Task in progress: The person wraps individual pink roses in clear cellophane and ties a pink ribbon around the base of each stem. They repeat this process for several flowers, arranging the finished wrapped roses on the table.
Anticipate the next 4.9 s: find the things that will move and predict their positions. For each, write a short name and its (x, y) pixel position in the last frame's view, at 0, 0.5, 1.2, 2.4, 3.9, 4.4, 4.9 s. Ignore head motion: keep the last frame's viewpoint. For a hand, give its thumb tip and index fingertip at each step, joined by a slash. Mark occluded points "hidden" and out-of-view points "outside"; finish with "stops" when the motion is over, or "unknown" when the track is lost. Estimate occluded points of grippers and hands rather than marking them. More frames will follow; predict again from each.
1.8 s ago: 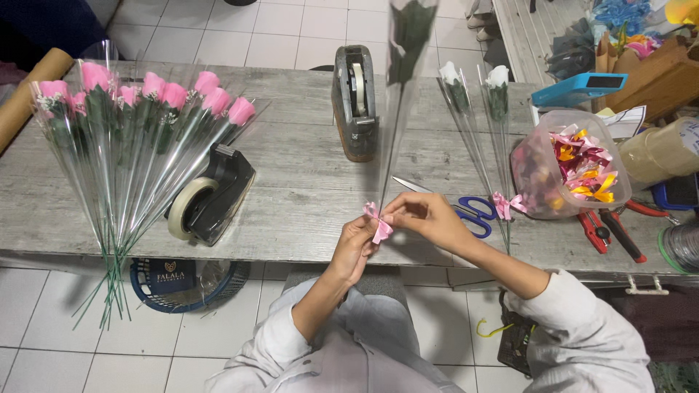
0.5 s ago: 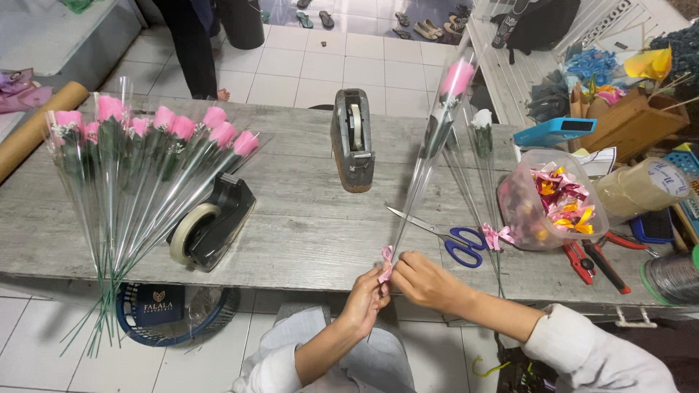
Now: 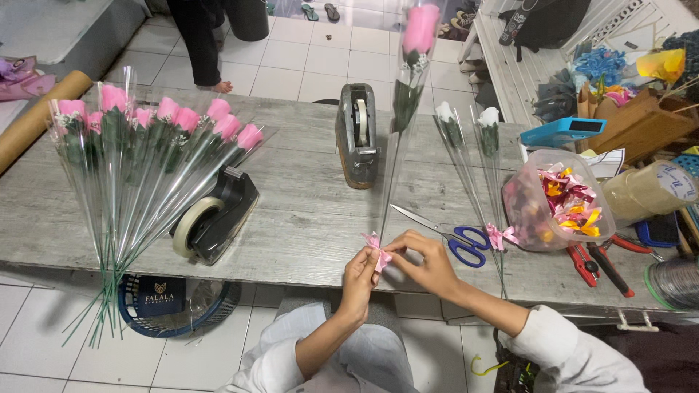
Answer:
pink rose in cellophane: (401, 122) (471, 150) (478, 161) (454, 155) (471, 156) stops
pink ribbon bow: (378, 252) (390, 272) (405, 291) (427, 270) (491, 224) stops
bunch of wrapped pink roses: (131, 177) (131, 177) (131, 177) (131, 177) (131, 177) (141, 166) (144, 159)
left hand: (377, 250)/(383, 261) (388, 267)/(388, 286) (404, 291)/(403, 311) (431, 265)/(429, 280) (129, 281)/(109, 270) (134, 276)/(126, 287) (156, 314)/(161, 316)
right hand: (387, 255)/(382, 253) (392, 273)/(386, 266) (404, 288)/(403, 286) (417, 310)/(428, 297) (350, 260)/(348, 258) (196, 329)/(194, 334) (141, 315)/(149, 282)

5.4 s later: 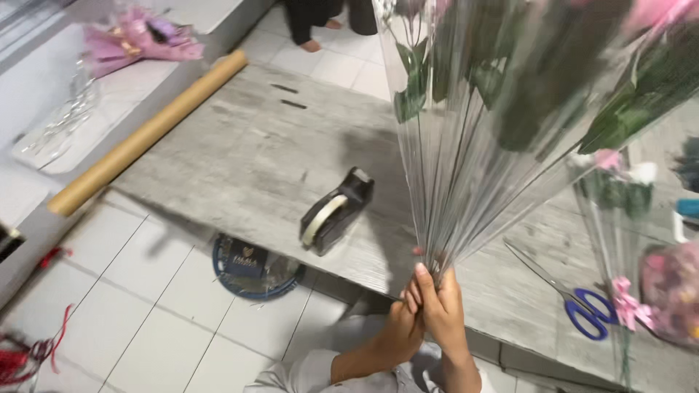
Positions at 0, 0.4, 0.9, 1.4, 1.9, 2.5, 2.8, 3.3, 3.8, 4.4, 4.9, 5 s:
bunch of wrapped pink roses: (508, 109) (464, 163) (424, 189) (425, 183) stops
pink rose in cellophane: hidden hidden hidden (438, 183) (560, 158) outside outside outside outside outside (626, 132) (630, 133)
pink ribbon bow: hidden hidden hidden hidden hidden hidden hidden hidden hidden outside (627, 340) (596, 353)
left hand: (426, 306)/(431, 304) (470, 326)/(475, 334) (467, 307)/(460, 324) (452, 305)/(446, 316) (506, 322)/(500, 304) (554, 343)/(551, 343) (573, 378)/(568, 380) (579, 385)/(583, 390) (575, 390)/outside (572, 368)/(572, 379) (572, 327)/(568, 341) (575, 344)/(567, 344)
right hand: (421, 266)/(411, 252) (464, 278)/(466, 281) (456, 284)/(465, 266) (477, 278)/(476, 275) (509, 304)/(506, 306) (689, 367)/(673, 328) outside outside outside outside (641, 339)/(639, 316) (619, 339)/(602, 316)

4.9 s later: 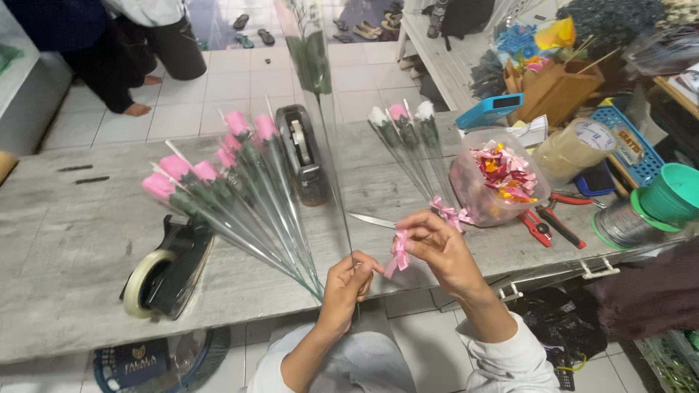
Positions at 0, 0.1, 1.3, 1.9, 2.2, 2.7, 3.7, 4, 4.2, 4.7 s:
pink rose in cellophane: (320, 98) (314, 99) (312, 117) (319, 114) (288, 126) (358, 126) (408, 151) (403, 156) (419, 162) (444, 162)
pink ribbon bow: (399, 251) (384, 274) (372, 288) (361, 291) (353, 299) (383, 298) (351, 285) stops
left hand: (370, 263)/(379, 275) (369, 276)/(372, 278) (358, 288)/(359, 285) (354, 281)/(351, 289) (346, 276)/(345, 288) (338, 275)/(352, 279) (359, 290)/(360, 286) (351, 284)/(353, 292) (351, 284)/(356, 291) (354, 285)/(360, 295)
right hand: (403, 245)/(400, 228) (386, 256)/(374, 244) (360, 284)/(356, 288) (361, 286)/(359, 279) (353, 291)/(351, 287) (387, 294)/(383, 291) (356, 285)/(347, 276) (364, 282)/(348, 278) stops

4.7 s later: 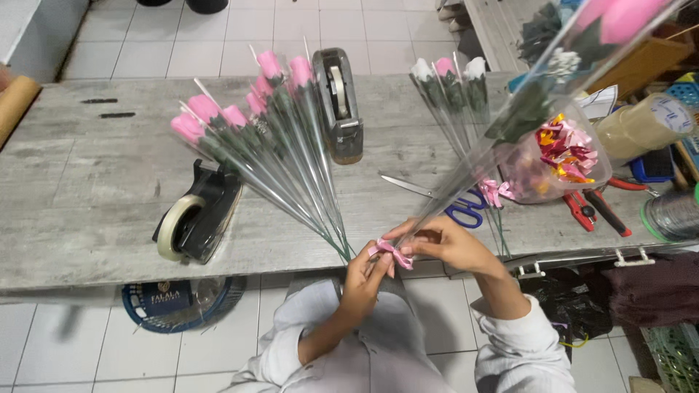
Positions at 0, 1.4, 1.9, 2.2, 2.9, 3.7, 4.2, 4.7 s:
pink rose in cellophane: (508, 131) (541, 167) (478, 133) (500, 154) (424, 117) (443, 124) (488, 145) (451, 129)
pink ribbon bow: (390, 253) (386, 260) (379, 252) (385, 262) (378, 255) (378, 256) (386, 263) (373, 257)
left hand: (389, 254)/(393, 264) (387, 259)/(381, 263) (378, 252)/(373, 260) (382, 258)/(381, 270) (373, 248)/(372, 255) (375, 257)/(372, 268) (381, 261)/(378, 275) (371, 252)/(367, 268)
right hand: (402, 249)/(387, 242) (390, 266)/(386, 256) (382, 253)/(381, 252) (388, 265)/(390, 259) (387, 262)/(396, 261) (385, 259)/(385, 250) (387, 266)/(386, 266) (382, 254)/(385, 251)

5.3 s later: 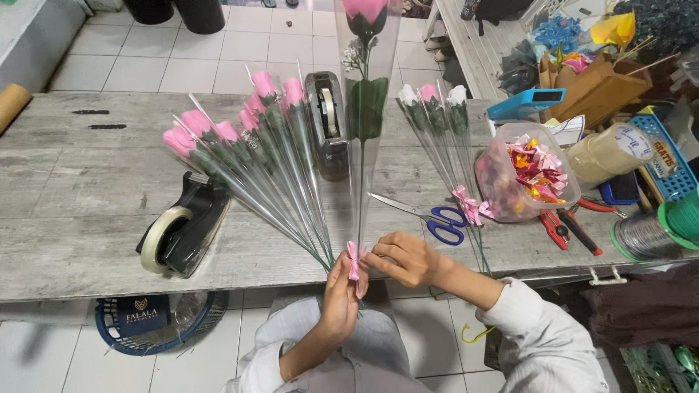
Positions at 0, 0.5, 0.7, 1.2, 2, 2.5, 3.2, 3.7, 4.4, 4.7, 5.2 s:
pink rose in cellophane: (364, 120) (423, 131) (435, 145) (403, 126) (409, 122) (428, 138) (464, 159) (409, 121) (426, 124) (391, 130) (387, 129)
pink ribbon bow: (353, 262) (360, 270) (359, 269) (359, 265) (357, 259) (365, 274) (373, 282) (391, 242) (437, 221) (421, 224) (410, 236)
left hand: (345, 256)/(355, 269) (355, 259)/(356, 273) (352, 261)/(354, 274) (354, 262)/(353, 274) (356, 258)/(356, 271) (363, 272)/(361, 285) (377, 280)/(372, 296) (392, 244)/(396, 250) (422, 249)/(417, 236) (412, 226)/(412, 217) (410, 234)/(407, 233)
right hand: (372, 260)/(366, 253) (369, 268)/(370, 260) (367, 265)/(372, 268) (364, 264)/(367, 266) (363, 261)/(369, 262) (377, 277)/(370, 269) (382, 283)/(377, 284) (395, 288)/(398, 273) (436, 274)/(435, 271) (430, 278)/(428, 273) (415, 284)/(413, 280)

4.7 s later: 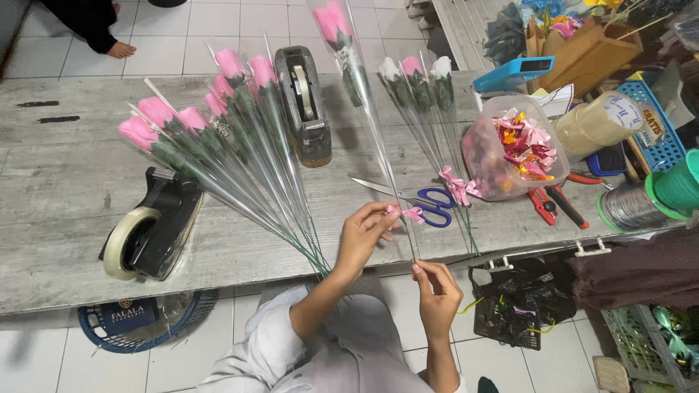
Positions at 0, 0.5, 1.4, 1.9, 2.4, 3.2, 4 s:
pink rose in cellophane: (368, 115) (365, 113) (441, 120) stops
pink ribbon bow: (405, 213) (395, 225) (474, 197) (462, 193) stops
pink rose in cellophane: hidden hidden hidden hidden hidden (255, 152) (190, 117)
left hand: (396, 216)/(396, 206) (395, 224)/(392, 222) (375, 264)/(372, 247) (323, 245)/(306, 249) (306, 253)/(301, 258) (296, 263)/(294, 261) (305, 275)/(302, 272)
right hand: (417, 268)/(414, 263) (401, 274)/(399, 270) (486, 252)/(486, 250) (471, 239)/(470, 238) (464, 237)/(468, 235) (303, 247)/(304, 246) (303, 252)/(297, 238)

